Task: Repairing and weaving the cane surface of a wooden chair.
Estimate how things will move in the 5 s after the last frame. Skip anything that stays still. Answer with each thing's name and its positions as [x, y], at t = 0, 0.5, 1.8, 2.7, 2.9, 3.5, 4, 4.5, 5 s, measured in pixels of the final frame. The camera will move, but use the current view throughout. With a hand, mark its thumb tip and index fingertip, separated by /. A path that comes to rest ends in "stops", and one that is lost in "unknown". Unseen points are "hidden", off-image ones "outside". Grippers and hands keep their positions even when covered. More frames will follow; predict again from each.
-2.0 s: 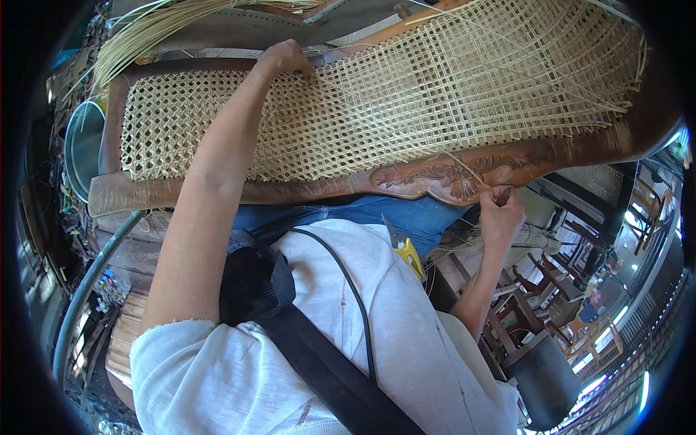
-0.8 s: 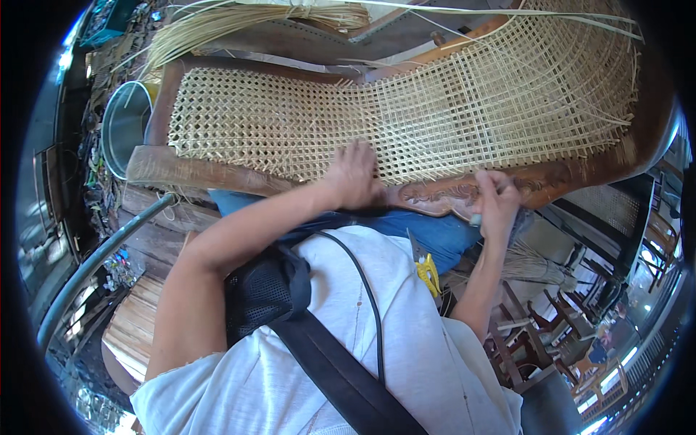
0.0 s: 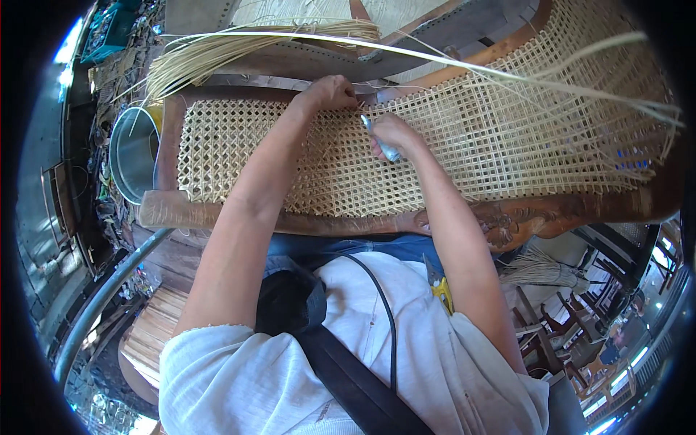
small weaving tool with pale blue handle: [382, 142] [378, 133] [441, 155] [381, 138] [386, 134] [435, 182] [393, 150] [385, 145] [388, 144]
thin cane strand: [360, 108] [357, 101] [404, 122] [366, 110] [372, 114] [392, 135] [372, 117] stops
left hand: [352, 105]/[351, 99] [349, 99]/[347, 93] [396, 123]/[398, 123] [361, 107]/[363, 102] [364, 113]/[366, 109] [360, 116]/[365, 111] [372, 110]/[367, 110] [370, 112]/[368, 112] [365, 116]/[366, 111]
right hand: [373, 131]/[372, 139] [362, 120]/[362, 129] [418, 130]/[424, 146] [370, 127]/[366, 133] [372, 125]/[370, 132] [413, 144]/[420, 162] [383, 140]/[383, 147] [377, 133]/[374, 138] [375, 132]/[374, 138]

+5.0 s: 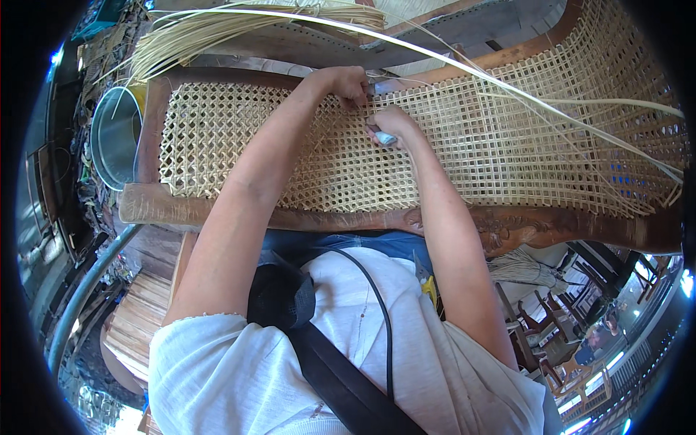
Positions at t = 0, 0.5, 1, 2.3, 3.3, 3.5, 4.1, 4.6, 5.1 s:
small weaving tool with pale blue handle: [382, 137] [386, 136] [427, 181] [395, 139] [394, 126] [414, 120] [387, 135] [387, 132] [401, 149]
thin cane strand: [365, 112] [369, 117] [391, 132] [379, 119] [377, 121] [394, 121] [384, 123] [386, 123] [394, 135]
left hand: [360, 106]/[361, 101] [362, 112]/[362, 105] [362, 117]/[358, 109] [374, 117]/[372, 110] [368, 118]/[367, 109] [386, 122]/[386, 118] [382, 117]/[378, 117] [379, 120]/[380, 117] [375, 123]/[379, 118]
right hand: [369, 123]/[368, 130] [371, 122]/[371, 129] [408, 146]/[417, 160] [382, 130]/[381, 135] [396, 143]/[399, 143] [412, 134]/[415, 131] [399, 140]/[399, 132] [389, 136]/[393, 131] [410, 145]/[426, 146]

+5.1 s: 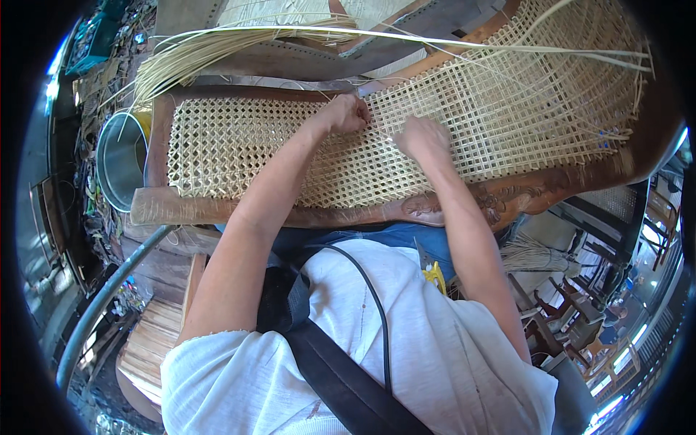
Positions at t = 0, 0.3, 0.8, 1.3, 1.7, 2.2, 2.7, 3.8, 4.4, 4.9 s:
small weaving tool with pale blue handle: [390, 144] [400, 153] [378, 120] [469, 187] [418, 138] [358, 90] [333, 93] [325, 93] [365, 133] [369, 127]
thin cane strand: [382, 132] [367, 135] [320, 56] [423, 166] [330, 91] [336, 92] [327, 89] [326, 98] [341, 109] [343, 108]
left hand: [363, 125]/[367, 120] [316, 80]/[297, 81] [334, 76]/[332, 73] [326, 93]/[321, 88] [317, 76]/[320, 78] [331, 96]/[326, 88] [324, 95]/[322, 88] [321, 97]/[320, 85] [327, 96]/[326, 92] [327, 96]/[327, 95]
right hand: [397, 139]/[414, 139] [384, 131]/[390, 137] [370, 128]/[371, 124] [458, 189]/[458, 185] [426, 82]/[411, 72] [344, 92]/[346, 91] [338, 97]/[332, 91] [335, 102]/[331, 97] [375, 138]/[374, 135] [380, 128]/[381, 122]

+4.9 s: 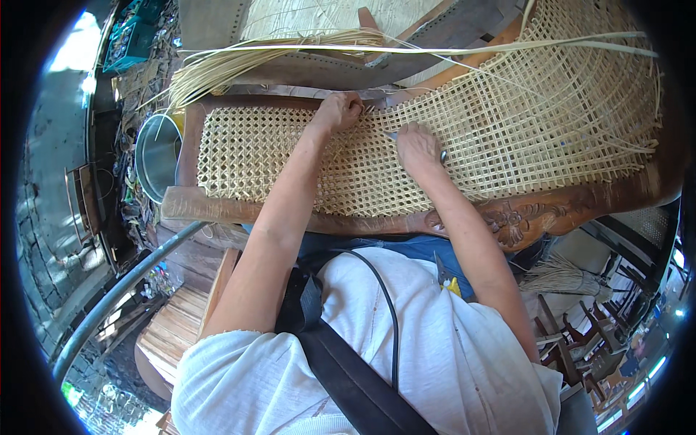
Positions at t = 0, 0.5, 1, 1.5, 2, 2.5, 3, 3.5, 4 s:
small weaving tool with pale blue handle: [398, 137] [409, 147] [388, 105] [366, 112] [377, 110] [438, 179] [441, 171] [478, 177] [538, 231]
thin cane strand: [372, 117] [374, 117] [367, 109] [361, 110] [366, 109] [369, 104] [450, 220] [465, 219] [488, 205]
left hand: [357, 106]/[358, 104] [357, 105]/[359, 103] [360, 110]/[356, 109] [357, 109]/[351, 112] [358, 110]/[356, 108] [349, 102]/[348, 100] [353, 114]/[348, 111] [358, 110]/[346, 108] [472, 174]/[466, 172]
right hand: [408, 139]/[410, 132] [429, 155]/[425, 139] [400, 128]/[390, 119] [371, 124]/[365, 115] [384, 128]/[379, 109] [446, 183]/[448, 176] [454, 175]/[452, 172] [468, 175]/[470, 182] [515, 229]/[516, 238]

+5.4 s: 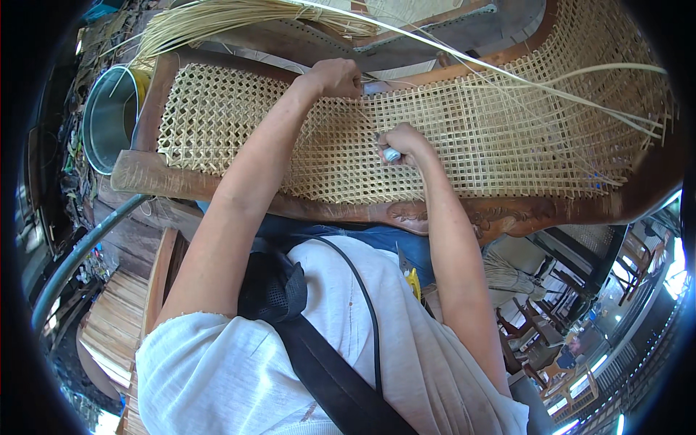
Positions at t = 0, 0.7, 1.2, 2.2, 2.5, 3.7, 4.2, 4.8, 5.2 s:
small weaving tool with pale blue handle: [389, 153] [394, 156] [383, 137] [418, 136] [396, 171] [395, 158] [398, 155] [393, 159] [390, 159]
thin cane strand: [368, 114] [365, 126] [371, 127] [393, 129] [379, 133] [377, 125] [380, 129] [383, 122] [378, 132]
left hand: [356, 93]/[351, 87] [363, 112]/[366, 107] [368, 129]/[372, 124] [390, 123]/[387, 124] [379, 116]/[371, 115] [376, 113]/[374, 111] [380, 116]/[377, 112] [387, 104]/[389, 105] [377, 117]/[374, 113]
right hand: [380, 143]/[379, 146] [378, 144]/[379, 148] [382, 143]/[389, 142] [412, 146]/[412, 153] [389, 157]/[385, 165] [385, 144]/[382, 152] stops

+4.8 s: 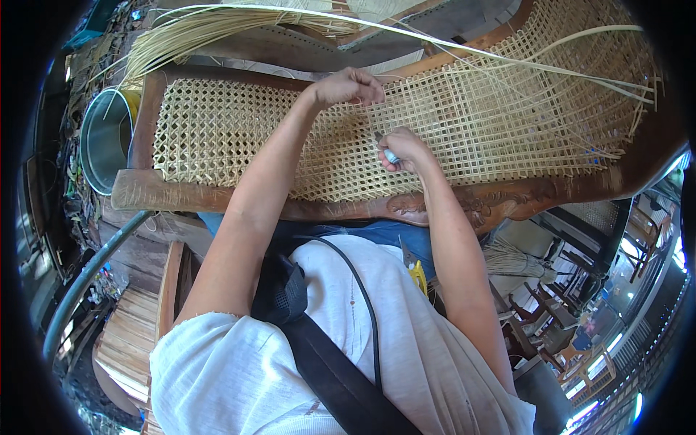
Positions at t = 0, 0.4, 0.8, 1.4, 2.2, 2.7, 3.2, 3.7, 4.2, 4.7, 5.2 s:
small weaving tool with pale blue handle: [388, 153] [385, 154] [388, 154] [370, 125] [430, 150] [414, 162] [390, 159] [392, 157] [446, 215] [406, 175] [396, 172]
thin cane strand: [374, 117] [371, 128] hidden hidden hidden [388, 126] [379, 129] [379, 135] [408, 158] [392, 132] [388, 133]
left hand: [376, 99]/[379, 99] [369, 113]/[365, 109] [366, 118]/[365, 115] [362, 131]/[364, 124] [375, 132]/[367, 131] [383, 120]/[383, 122] [378, 118]/[371, 117] [375, 131]/[378, 127] [377, 135]/[383, 129] [390, 125]/[387, 126] [384, 124]/[380, 124]
right hand: [381, 144]/[379, 149] [380, 142]/[377, 146] [378, 146]/[376, 153] [382, 139]/[382, 137] [425, 158]/[429, 166] [404, 153]/[405, 163] [383, 146]/[378, 153] [384, 139]/[381, 151] [433, 172]/[435, 189] [400, 155]/[397, 167] [392, 151]/[390, 159]

